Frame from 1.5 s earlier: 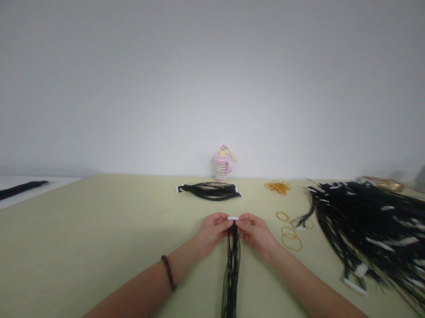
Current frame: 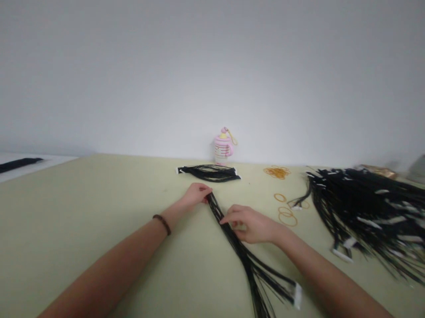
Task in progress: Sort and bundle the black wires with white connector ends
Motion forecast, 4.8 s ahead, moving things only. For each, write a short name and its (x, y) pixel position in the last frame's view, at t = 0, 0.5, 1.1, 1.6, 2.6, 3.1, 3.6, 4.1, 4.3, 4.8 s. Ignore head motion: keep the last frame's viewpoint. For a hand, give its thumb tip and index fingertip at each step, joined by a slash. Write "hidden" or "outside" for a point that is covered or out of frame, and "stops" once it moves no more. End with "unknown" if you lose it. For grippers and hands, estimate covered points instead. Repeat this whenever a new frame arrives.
black wire harness with white connectors: (238, 246) (220, 236) (225, 237) (224, 240) (228, 239) (230, 240) (228, 243) (217, 241) (206, 237) (217, 237)
left hand: (215, 189)/(213, 193) (195, 177)/(196, 181) (223, 190)/(224, 193) unknown
right hand: (240, 233)/(222, 223) (255, 288)/(243, 278) (254, 186)/(254, 189) (237, 196)/(234, 203) (236, 198)/(237, 199) (236, 202)/(237, 199) (232, 212)/(233, 205) (230, 214)/(231, 208) (231, 213)/(231, 207) (231, 210)/(230, 204)

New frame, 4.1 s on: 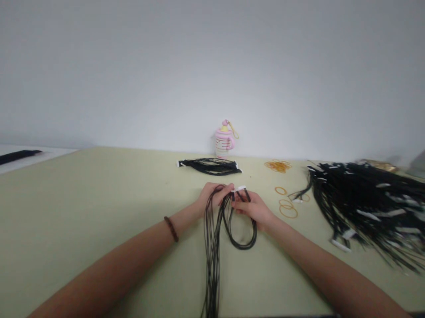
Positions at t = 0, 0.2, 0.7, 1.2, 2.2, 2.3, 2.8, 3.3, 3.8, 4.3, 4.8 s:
black wire harness with white connectors: (218, 231) (208, 228) (218, 228) (233, 205) (234, 226) (231, 223) (234, 215) (239, 217) (241, 207) (233, 209) (234, 209)
left hand: (234, 186)/(233, 197) (232, 185)/(227, 199) (240, 187)/(242, 195) (244, 148)/(238, 161) (238, 216)/(250, 210) (236, 210)/(247, 207) (236, 190)/(236, 194) (238, 207)/(247, 193) (241, 173)/(235, 193) (242, 170)/(237, 160) (234, 182)/(227, 193)
right hand: (231, 205)/(232, 200) (232, 205)/(232, 199) (232, 201)/(232, 196) (229, 214)/(229, 208) unknown

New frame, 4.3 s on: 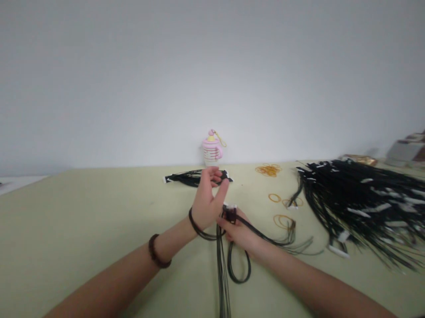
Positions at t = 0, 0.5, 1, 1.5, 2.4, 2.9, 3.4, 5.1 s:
black wire harness with white connectors: (224, 230) (226, 227) (222, 243) (218, 241) (211, 205) (211, 206) (210, 206) (204, 197)
left hand: (230, 185)/(224, 174) (224, 197)/(218, 209) (226, 203)/(222, 213) (227, 202)/(226, 212) (218, 191)/(214, 199) (217, 191)/(213, 201) (217, 194)/(216, 203) (210, 190)/(209, 194)
right hand: (218, 218)/(221, 215) (225, 207)/(223, 211) (228, 206)/(228, 212) (227, 205)/(225, 209) (221, 201)/(221, 201) (213, 212)/(209, 212) (225, 178)/(226, 181) (199, 184)/(204, 185)

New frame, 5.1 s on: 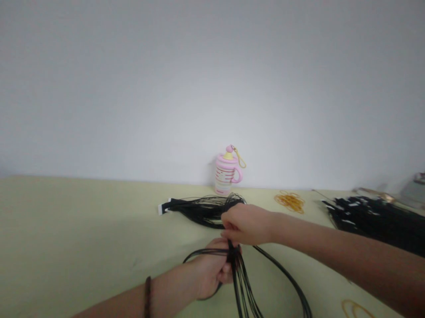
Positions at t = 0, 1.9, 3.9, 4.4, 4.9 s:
black wire harness with white connectors: (234, 258) (251, 277) (244, 283) (244, 281) (247, 283)
left hand: (241, 243)/(239, 249) (257, 250)/(253, 260) (245, 256)/(251, 266) (247, 255)/(248, 263) (251, 256)/(250, 263)
right hand: (226, 235)/(233, 235) outside/(245, 310) outside unknown

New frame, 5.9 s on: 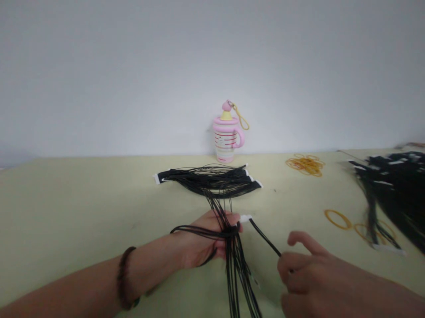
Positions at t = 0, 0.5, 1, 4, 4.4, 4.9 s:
black wire harness with white connectors: (233, 244) (233, 243) (232, 243) (264, 258) stops
left hand: (245, 219)/(243, 229) (241, 218)/(240, 229) (243, 220)/(241, 227) (270, 221)/(267, 229) (275, 222)/(269, 231) (271, 219)/(269, 231)
right hand: (274, 310)/outside (292, 290)/(311, 295) (248, 280)/(239, 271) (317, 275)/(343, 308) (312, 273)/(336, 307) (310, 273)/(333, 307)

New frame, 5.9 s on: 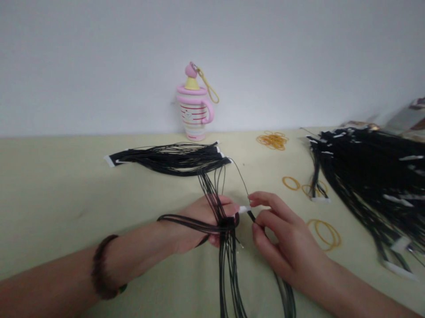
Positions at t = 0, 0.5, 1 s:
right hand: (258, 230)/(257, 238) (253, 230)/(251, 240) (258, 227)/(262, 229)

